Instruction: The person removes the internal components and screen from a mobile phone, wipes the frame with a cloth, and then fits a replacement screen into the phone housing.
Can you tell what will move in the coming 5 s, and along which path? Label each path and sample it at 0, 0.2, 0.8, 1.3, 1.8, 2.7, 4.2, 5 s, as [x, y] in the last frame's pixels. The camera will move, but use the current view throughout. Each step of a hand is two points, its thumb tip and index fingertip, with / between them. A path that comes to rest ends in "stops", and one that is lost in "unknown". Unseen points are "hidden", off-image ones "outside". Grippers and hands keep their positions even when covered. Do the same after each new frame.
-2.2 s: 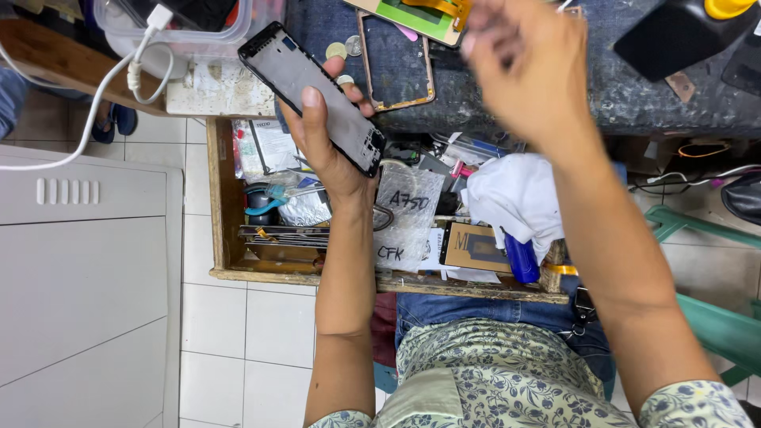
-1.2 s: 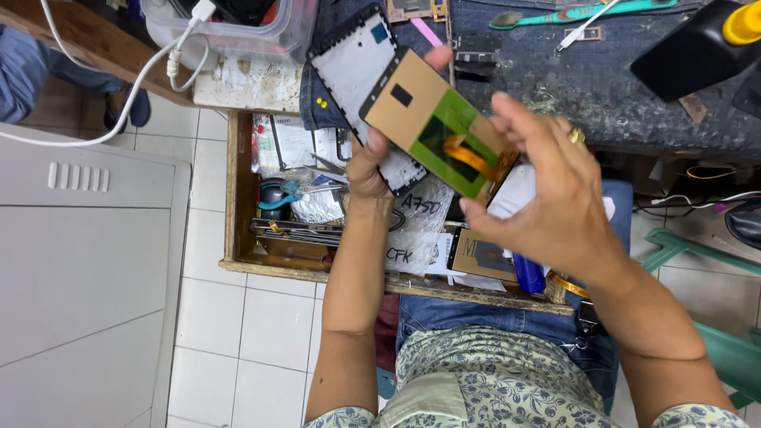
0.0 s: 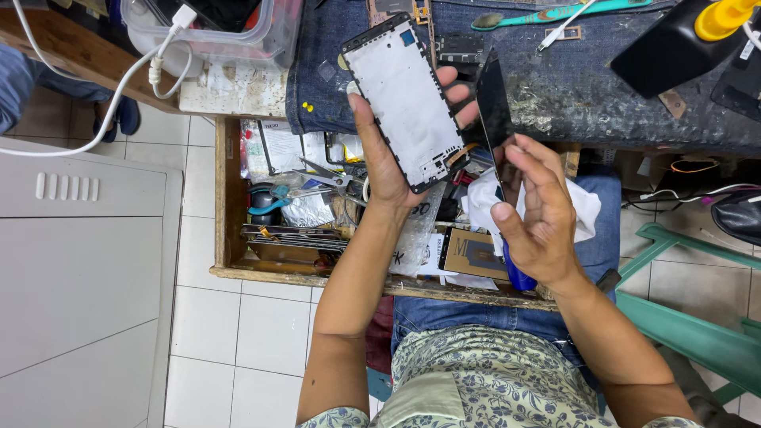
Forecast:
black phone body with exposed battery and circuit board: [403, 103] [406, 97] [413, 79] [438, 81] [465, 73] [493, 78] [467, 93] [468, 97]
replacement phone screen with tan and green backing: [498, 126] [492, 119] [506, 108] [524, 101] [533, 99] [548, 82] [745, 22] [756, 49]
left hand: [347, 100]/[430, 70] [349, 96]/[437, 65] [381, 116]/[437, 51] [423, 114]/[435, 51] [471, 110]/[440, 40] [512, 119]/[471, 33] [451, 106]/[448, 43] [438, 118]/[446, 42]
right hand: [496, 205]/[509, 153] [495, 201]/[506, 149] [518, 197]/[522, 143] [538, 190]/[539, 131] [552, 190]/[548, 131] [579, 161]/[561, 100] [632, 158]/[694, 75] [626, 175]/[693, 96]

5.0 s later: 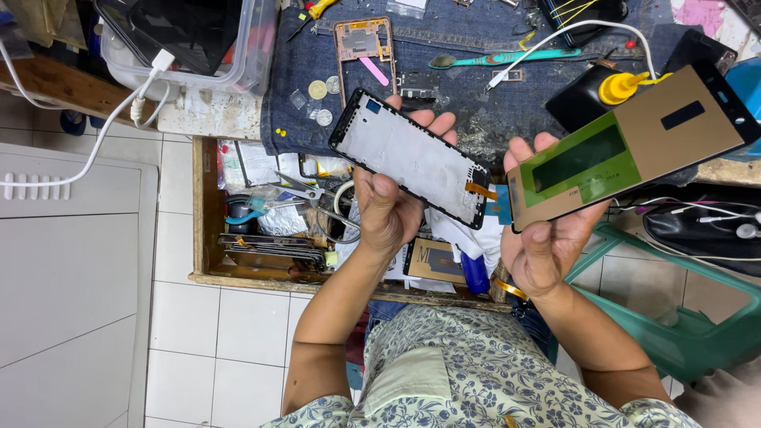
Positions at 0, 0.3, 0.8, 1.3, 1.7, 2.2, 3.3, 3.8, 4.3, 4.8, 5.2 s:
black phone body with exposed battery and circuit board: [410, 156] [416, 157] [422, 157] [424, 155] [437, 161] [438, 157] [429, 168] [424, 159] [421, 158] [454, 132] [440, 143]
replacement phone screen with tan and green backing: [628, 144] [621, 138] [573, 150] [542, 146] [541, 133] [500, 144] [433, 163] [424, 155] [421, 153] hidden hidden
left hand: [380, 183]/[394, 98] [400, 189]/[403, 98] [414, 188]/[412, 102] [416, 176]/[412, 103] [443, 195]/[431, 108] [442, 185]/[431, 111] [411, 168]/[444, 120] [391, 149]/[431, 109] [409, 151]/[420, 113] [411, 146]/[416, 116] [431, 166]/[428, 131]
right hand: [539, 229]/[598, 159] [551, 215]/[595, 154] [503, 234]/[557, 167] [494, 231]/[530, 162] [506, 214]/[532, 150] [475, 236]/[499, 170] [440, 265]/[461, 185] [441, 232]/[450, 190] [448, 222]/[458, 184] [513, 191]/[492, 168] [489, 204]/[479, 172]

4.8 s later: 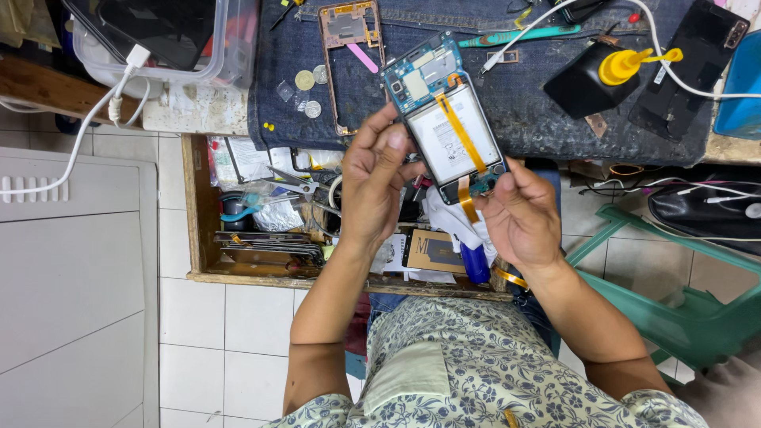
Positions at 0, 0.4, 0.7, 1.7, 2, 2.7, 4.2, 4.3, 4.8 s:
black phone body with exposed battery and circuit board: [444, 119] [428, 132] [425, 137] [411, 177] [406, 178] [404, 189] [436, 159] [442, 170] [454, 182]
left hand: [397, 136]/[402, 104] [419, 156]/[415, 120] [420, 170]/[409, 131] [443, 193]/[429, 171] [437, 187]/[419, 165] [445, 201]/[419, 173] [452, 196]/[446, 173] [455, 203]/[451, 180] [460, 211]/[457, 198]
right hand: [507, 179]/[485, 155] [482, 193]/[471, 160] [472, 189]/[469, 160] [475, 202]/[471, 173] [479, 202]/[474, 172] [494, 207]/[481, 180] [474, 229]/[492, 172] [482, 223]/[502, 157] [488, 212]/[494, 155]

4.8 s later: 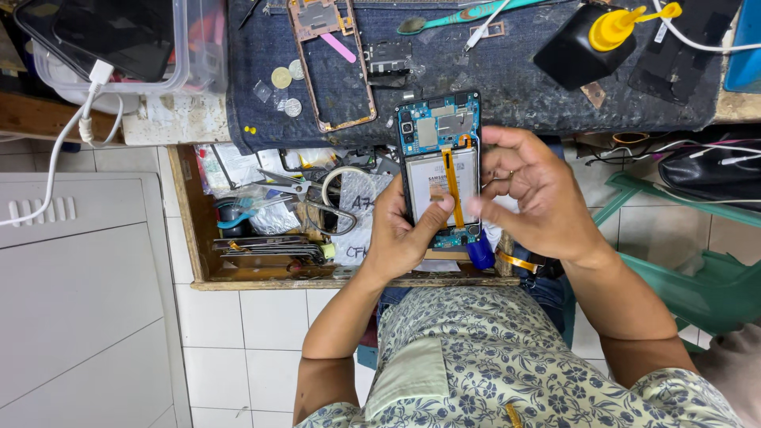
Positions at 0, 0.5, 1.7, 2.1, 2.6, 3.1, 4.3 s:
black phone body with exposed battery and circuit board: [440, 169] [473, 187] [470, 179] [436, 187] [461, 200] [385, 188] [392, 188]
left hand: [448, 199]/[445, 186] [474, 222]/[473, 193] [469, 220]/[465, 183] [431, 218]/[438, 182] [451, 235]/[461, 197] [389, 221]/[394, 177] [398, 219]/[401, 179]
right hand: [477, 198]/[479, 137] [469, 191]/[494, 89] [445, 189]/[482, 88] [527, 145]/[505, 169] [481, 178]/[463, 171] [552, 167]/[579, 155] [562, 171]/[584, 164]

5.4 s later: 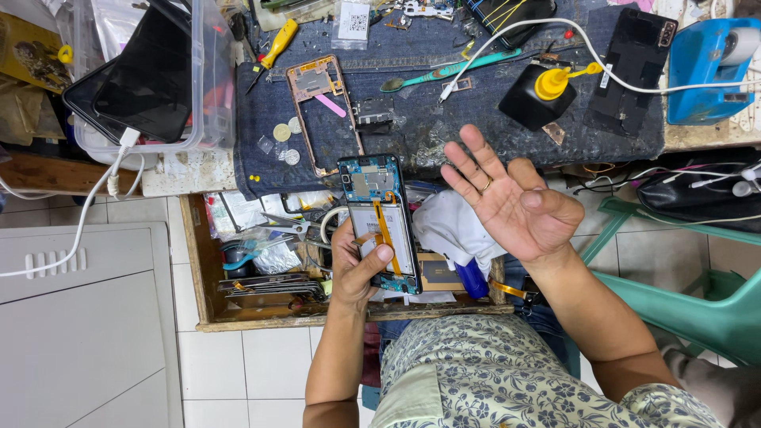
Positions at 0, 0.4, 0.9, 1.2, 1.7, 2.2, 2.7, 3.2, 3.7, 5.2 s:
black phone body with exposed battery and circuit board: [379, 222] [382, 221] [386, 214] [386, 214] [386, 214] [403, 216] [430, 220] [444, 206] [444, 203] [444, 228]
left hand: [389, 250]/[389, 215] [392, 248]/[392, 214] [400, 239]/[397, 213] [399, 237]/[395, 212] [401, 235]/[392, 215] [415, 237]/[409, 216] [437, 243]/[432, 217] [443, 268]/[420, 195] [445, 265]/[414, 204] [437, 251]/[422, 222]
right hand: [531, 199]/[541, 201] [529, 200]/[540, 201] [528, 194]/[538, 196] [535, 190]/[544, 195] [654, 145]/[669, 54] [544, 187]/[508, 113] [425, 226]/[427, 158] [435, 204]/[442, 158] [435, 201]/[445, 150] [444, 224]/[451, 173]

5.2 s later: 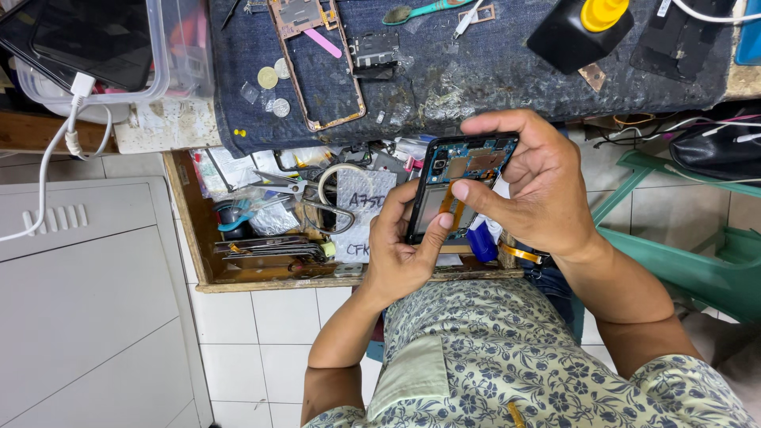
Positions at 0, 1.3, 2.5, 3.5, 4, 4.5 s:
black phone body with exposed battery and circuit board: [457, 190] [453, 209] [431, 193] [436, 201] [439, 206] [386, 198]
left hand: [448, 216]/[431, 183] [441, 215]/[429, 203] [432, 204]/[416, 190] [437, 215]/[421, 193] [438, 216]/[426, 193] [335, 204]/[412, 176]
right hand: [458, 187]/[468, 125] [453, 213]/[461, 175] [481, 186]/[511, 127] [464, 195]/[472, 120] [462, 193]/[466, 133] [450, 177]/[443, 145]

